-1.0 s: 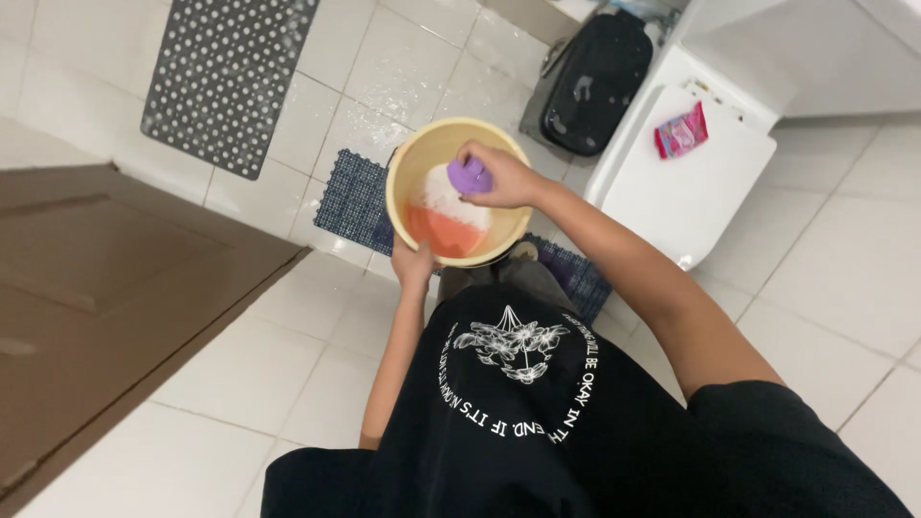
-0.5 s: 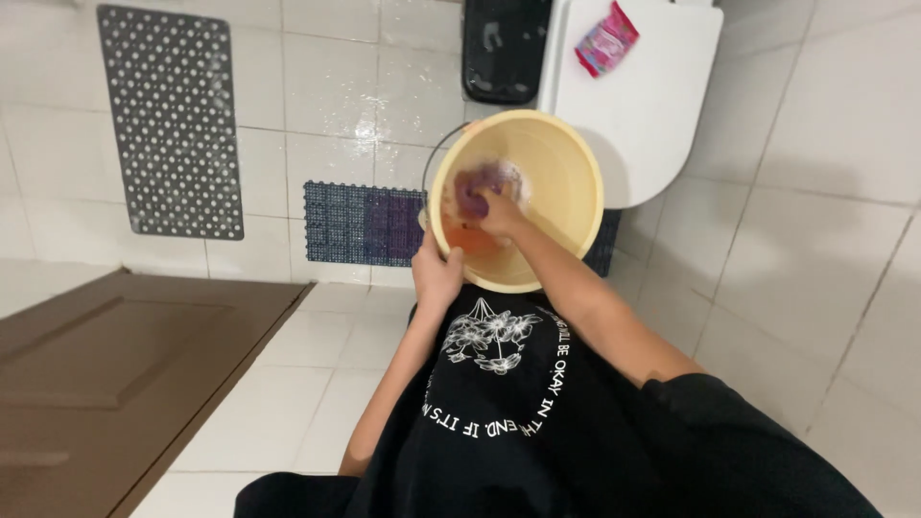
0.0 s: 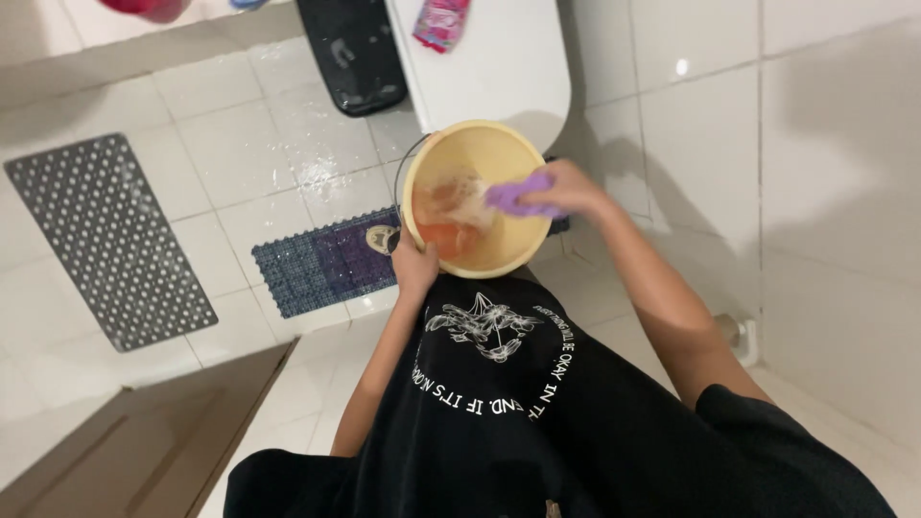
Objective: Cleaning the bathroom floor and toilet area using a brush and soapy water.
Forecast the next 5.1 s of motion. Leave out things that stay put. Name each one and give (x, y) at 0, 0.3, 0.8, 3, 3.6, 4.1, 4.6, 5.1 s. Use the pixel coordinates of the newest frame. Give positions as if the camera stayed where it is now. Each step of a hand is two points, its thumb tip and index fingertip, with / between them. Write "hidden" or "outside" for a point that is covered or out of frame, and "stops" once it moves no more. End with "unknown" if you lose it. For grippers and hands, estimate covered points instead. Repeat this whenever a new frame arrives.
yellow plastic bucket: (478, 199) (498, 193) (475, 197) (403, 140) (384, 172) (384, 139) (404, 101) (380, 139)
purple cloth: (521, 194) (686, 96) hidden hidden hidden outside outside hidden
pink detergent packet: (440, 22) (440, 22) (440, 22) (440, 22) (447, 36) outside outside hidden
left hand: (431, 240)/(405, 212) (453, 233)/(434, 211) (443, 246)/(429, 232) (394, 204)/(380, 198) (375, 227)/(364, 225) (359, 194)/(349, 189) (373, 157)/(364, 150) (366, 192)/(352, 189)
right hand: (522, 201)/(525, 194) (711, 87)/(690, 60) (696, 10)/(671, 4) outside (442, 68)/(448, 70) outside outside (547, 107)/(555, 118)

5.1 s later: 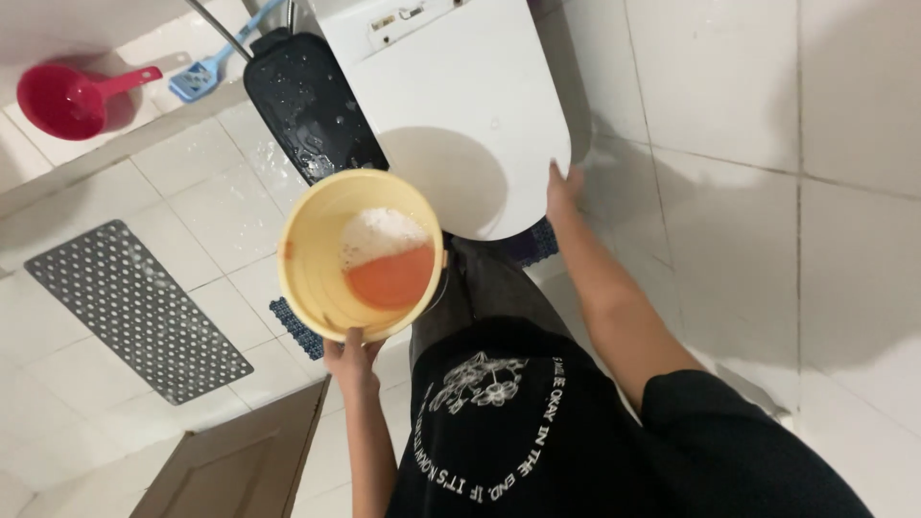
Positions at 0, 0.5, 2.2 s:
yellow plastic bucket: (361, 255) (347, 291) (380, 300)
white toilet lid: (460, 122) (457, 125) (426, 10)
left hand: (354, 326)/(340, 316) (346, 356)/(333, 345) (376, 369)/(354, 354)
right hand: (547, 157)/(558, 161) (540, 189)/(525, 199) outside

